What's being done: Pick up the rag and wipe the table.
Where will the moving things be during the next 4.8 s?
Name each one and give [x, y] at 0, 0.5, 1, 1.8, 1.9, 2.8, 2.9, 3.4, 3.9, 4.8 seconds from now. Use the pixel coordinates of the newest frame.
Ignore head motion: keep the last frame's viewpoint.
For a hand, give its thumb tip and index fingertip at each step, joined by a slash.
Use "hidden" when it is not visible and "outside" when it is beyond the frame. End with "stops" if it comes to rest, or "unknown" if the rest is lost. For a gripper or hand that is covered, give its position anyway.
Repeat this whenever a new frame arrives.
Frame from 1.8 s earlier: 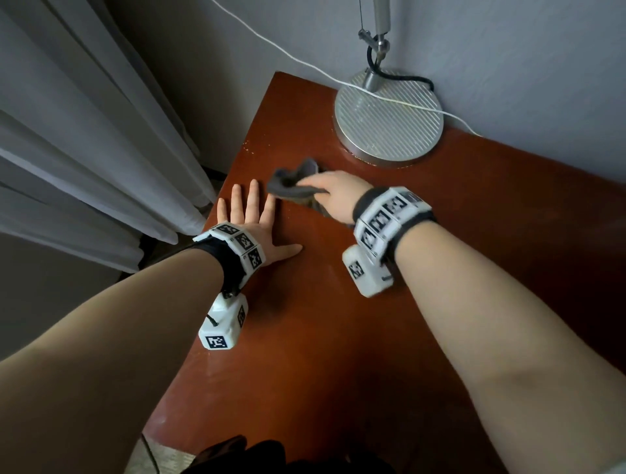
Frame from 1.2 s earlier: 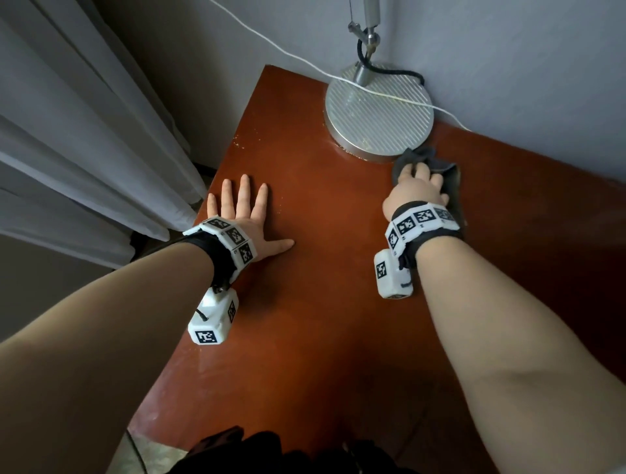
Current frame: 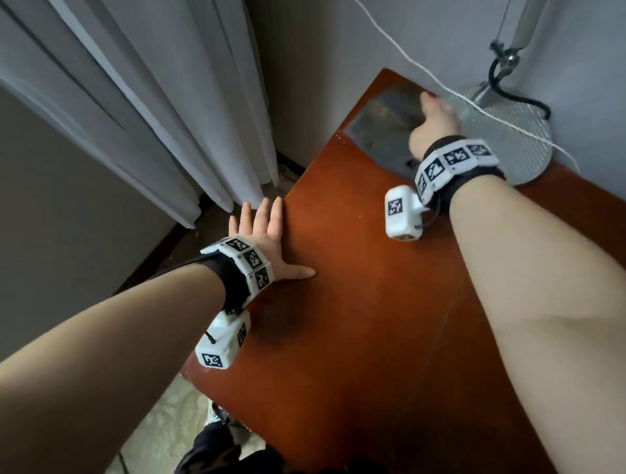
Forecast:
dark gray rag: [389, 127] [326, 197] [309, 218] [241, 384] [291, 311] [390, 337] [321, 357] [405, 447] [386, 397] [304, 453]
left hand: [316, 272]/[279, 196] [315, 273]/[278, 195] [311, 274]/[278, 198] [160, 374]/[164, 284] [160, 365]/[160, 280] [201, 378]/[218, 320] [205, 380]/[220, 323] [203, 384]/[221, 324] [208, 385]/[221, 324] [212, 376]/[221, 322]
right hand: [425, 128]/[424, 91] [355, 182]/[318, 161] [344, 244]/[306, 219] [280, 350]/[229, 326] [331, 297]/[292, 254] [371, 375]/[374, 323] [326, 413]/[303, 348] outside/[433, 430] [367, 412]/[397, 381] outside/[291, 444]

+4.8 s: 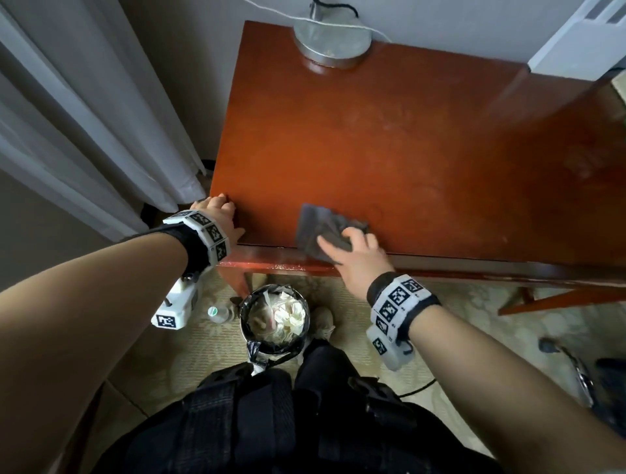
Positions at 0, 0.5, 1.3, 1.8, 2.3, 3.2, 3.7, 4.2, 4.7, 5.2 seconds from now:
dark gray rag: [328, 233] [447, 206] [392, 197] [365, 142] [354, 111] [358, 189] [325, 230] [276, 252] [220, 225] [298, 231]
left hand: [243, 227]/[229, 200] [313, 221]/[304, 186] [336, 171]/[309, 145] [341, 172]/[309, 146] [340, 173]/[308, 146] [285, 257]/[254, 211] [260, 265]/[248, 216] [248, 269]/[228, 221] [214, 288]/[161, 253] [259, 251]/[243, 205]
right hand: [341, 260]/[317, 235] [441, 238]/[439, 207] [412, 185]/[384, 182] [388, 154]/[360, 150] [378, 129]/[349, 119] [389, 191]/[360, 177] [350, 223]/[318, 211] [307, 239]/[275, 247] [257, 234]/[219, 232] [334, 245]/[295, 242]

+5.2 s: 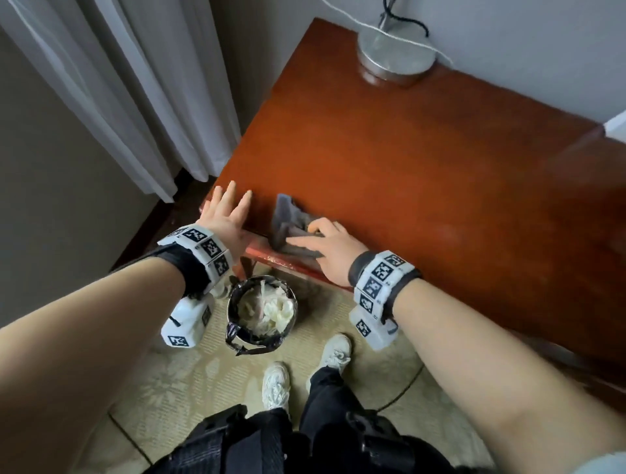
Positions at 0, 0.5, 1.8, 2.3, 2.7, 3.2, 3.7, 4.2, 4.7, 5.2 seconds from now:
dark gray rag: [291, 228] [526, 280] outside [536, 284] [578, 236] [560, 269] [608, 266] outside [423, 316] [606, 329]
left hand: [248, 236]/[248, 187] [322, 254]/[324, 218] [478, 276]/[471, 235] [479, 287]/[473, 242] [479, 287]/[471, 242] [525, 278]/[513, 228] [595, 285]/[602, 224] [540, 280]/[543, 230] [389, 309]/[381, 269] [586, 351]/[584, 280]
right hand: [323, 253]/[285, 238] [507, 304]/[507, 275] outside [591, 289]/[551, 276] [592, 273]/[564, 249] [610, 286]/[580, 244] outside/[623, 252] outside [478, 344]/[436, 335] outside/[619, 333]

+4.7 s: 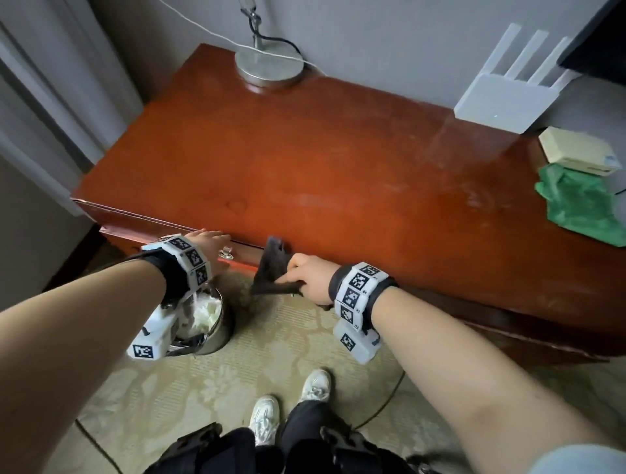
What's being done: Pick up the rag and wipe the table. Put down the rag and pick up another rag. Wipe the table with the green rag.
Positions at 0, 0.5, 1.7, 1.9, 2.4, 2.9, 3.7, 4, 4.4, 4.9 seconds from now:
dark gray rag: [276, 269] [377, 239] [588, 280] [577, 289] stops
green rag: [579, 202] [579, 202] [579, 202] [579, 202] [563, 192] [484, 202] [479, 198] [489, 173] [469, 171] [466, 201]
left hand: [232, 260]/[231, 230] [346, 252]/[347, 199] [595, 254]/[578, 240] [541, 241]/[528, 218] [444, 199]/[431, 169] stops
right hand: [306, 279]/[276, 278] [397, 234]/[375, 237] outside/[625, 243] [624, 231]/[623, 217] [547, 200]/[563, 184] [487, 208]/[475, 190] [482, 200]/[472, 184] [479, 176]/[481, 163] [467, 173]/[463, 159] [468, 204]/[456, 186]

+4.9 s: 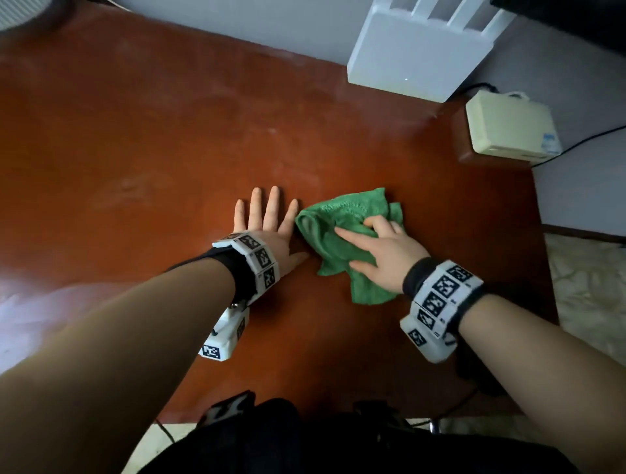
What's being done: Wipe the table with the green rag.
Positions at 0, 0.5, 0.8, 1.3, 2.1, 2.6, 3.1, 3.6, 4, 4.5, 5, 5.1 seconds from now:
green rag: [352, 240] [392, 159] [451, 166] [373, 131] [435, 130] [399, 124] [436, 125] [436, 127] [388, 138] [354, 163] [324, 129] [317, 112]
left hand: [309, 252]/[297, 197] [328, 252]/[304, 192] [360, 243]/[373, 215] [307, 190]/[299, 149] [308, 191]/[298, 149] [307, 190]/[297, 148] [307, 190]/[298, 149] [307, 189]/[299, 149] [308, 189]/[298, 148] [301, 196]/[298, 151] [243, 173]/[218, 118] [243, 174]/[217, 119]
right hand: [347, 258]/[333, 224] [378, 171]/[380, 143] [432, 174]/[439, 151] [367, 142]/[363, 119] [432, 141]/[432, 125] [389, 126]/[388, 100] [427, 128]/[434, 106] [430, 132]/[435, 115] [377, 143]/[377, 116] [345, 169]/[340, 139] [312, 135]/[309, 108] [303, 119]/[302, 94]

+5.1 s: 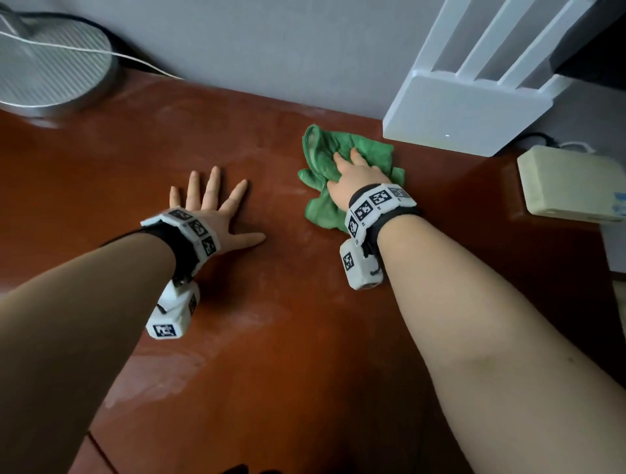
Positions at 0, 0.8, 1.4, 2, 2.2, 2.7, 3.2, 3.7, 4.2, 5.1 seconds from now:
green rag: [348, 172] [309, 127] [312, 132] [339, 131] [332, 152] [298, 125] [249, 176] [241, 156] [241, 135] [206, 84]
left hand: [267, 239]/[246, 181] [262, 244]/[245, 181] [261, 244]/[244, 180] [262, 243]/[245, 180] [259, 241]/[244, 182] [172, 224]/[140, 167] [158, 235]/[119, 174] stops
right hand: [333, 180]/[333, 152] [295, 135]/[295, 110] [300, 139]/[297, 114] [323, 135]/[333, 113] [314, 154]/[321, 127] [282, 132]/[288, 107] [232, 180]/[229, 150] [212, 171]/[220, 134] [227, 145]/[224, 121] [191, 91]/[194, 69]

